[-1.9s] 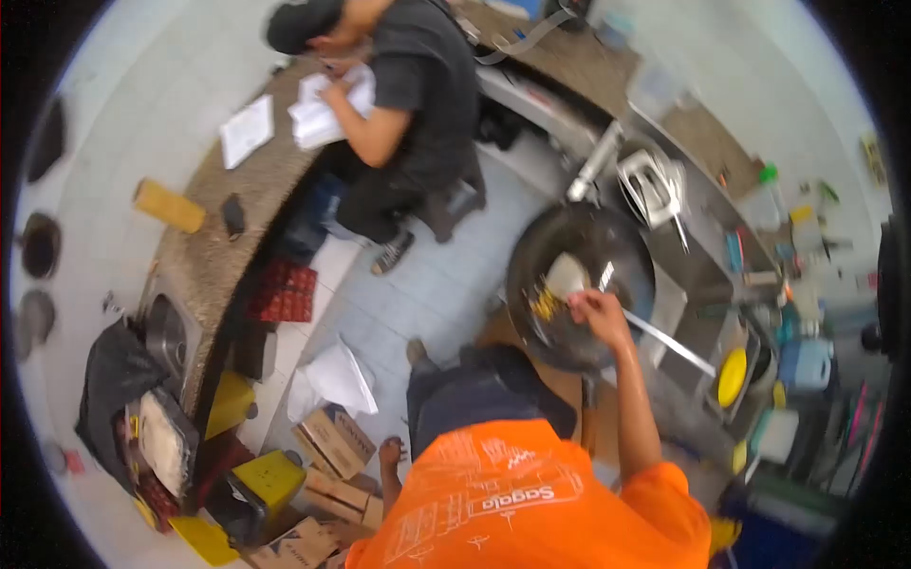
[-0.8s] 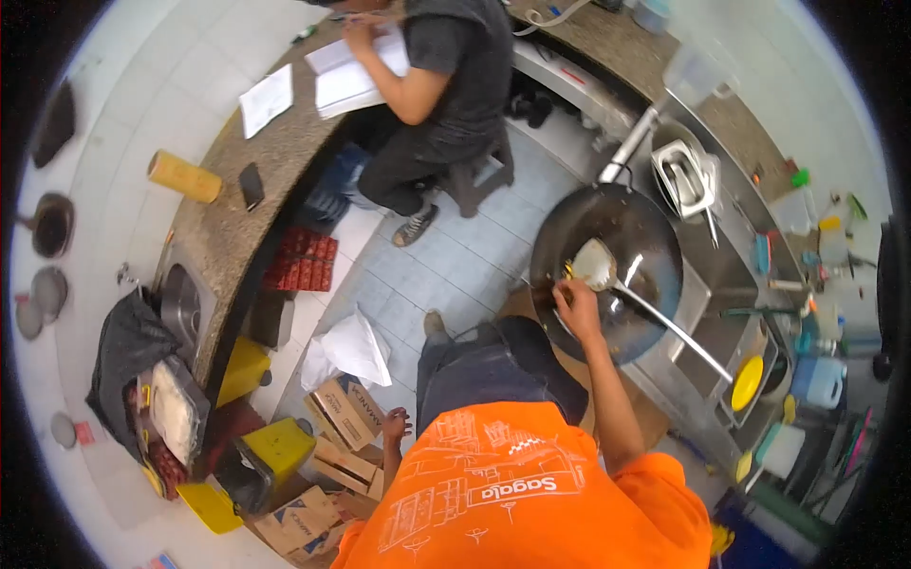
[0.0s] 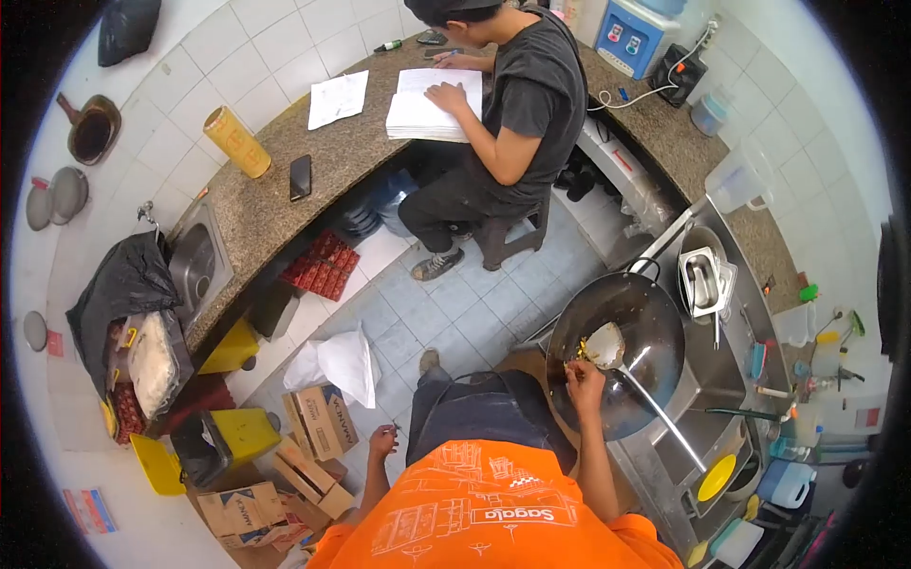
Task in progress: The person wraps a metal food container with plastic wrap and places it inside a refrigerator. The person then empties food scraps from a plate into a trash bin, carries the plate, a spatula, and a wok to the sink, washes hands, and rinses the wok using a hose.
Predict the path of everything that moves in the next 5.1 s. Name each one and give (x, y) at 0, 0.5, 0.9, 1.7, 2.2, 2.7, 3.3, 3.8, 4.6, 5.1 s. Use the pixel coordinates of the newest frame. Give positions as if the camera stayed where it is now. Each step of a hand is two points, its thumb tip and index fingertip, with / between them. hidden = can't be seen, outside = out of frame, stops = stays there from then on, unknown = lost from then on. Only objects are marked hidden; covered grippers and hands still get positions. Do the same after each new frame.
pinch of yellow food scraps: (571, 370) (570, 366) (584, 357) (588, 344) hidden hidden hidden hidden hidden hidden
right hand: (569, 366)/(573, 359) (574, 366)/(575, 361) (595, 359)/(593, 352) (603, 333)/(585, 326) unknown

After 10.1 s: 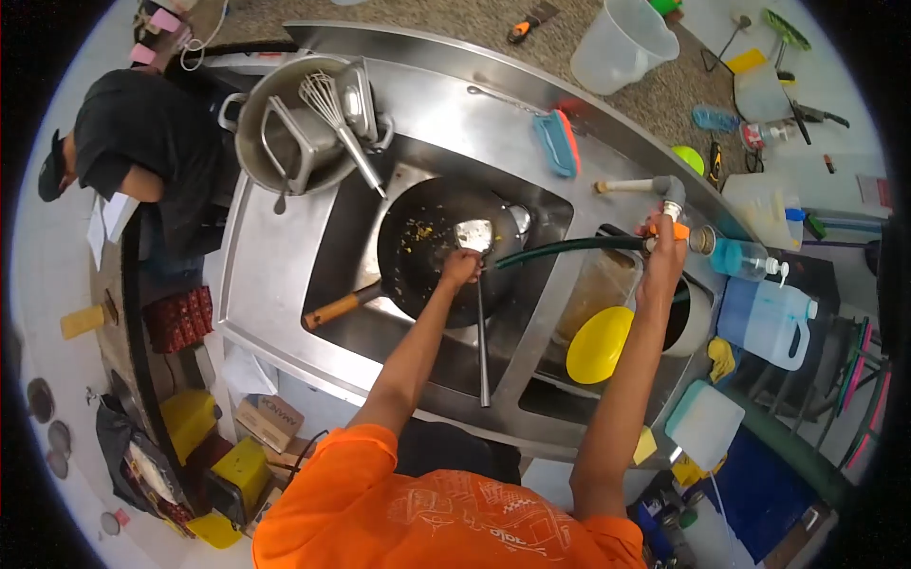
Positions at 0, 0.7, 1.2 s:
left hand: (477, 253)/(480, 255) (495, 244)/(504, 253) (437, 282)/(439, 274)
right hand: (657, 209)/(656, 204) (649, 236)/(659, 210) (469, 263)/(469, 254)

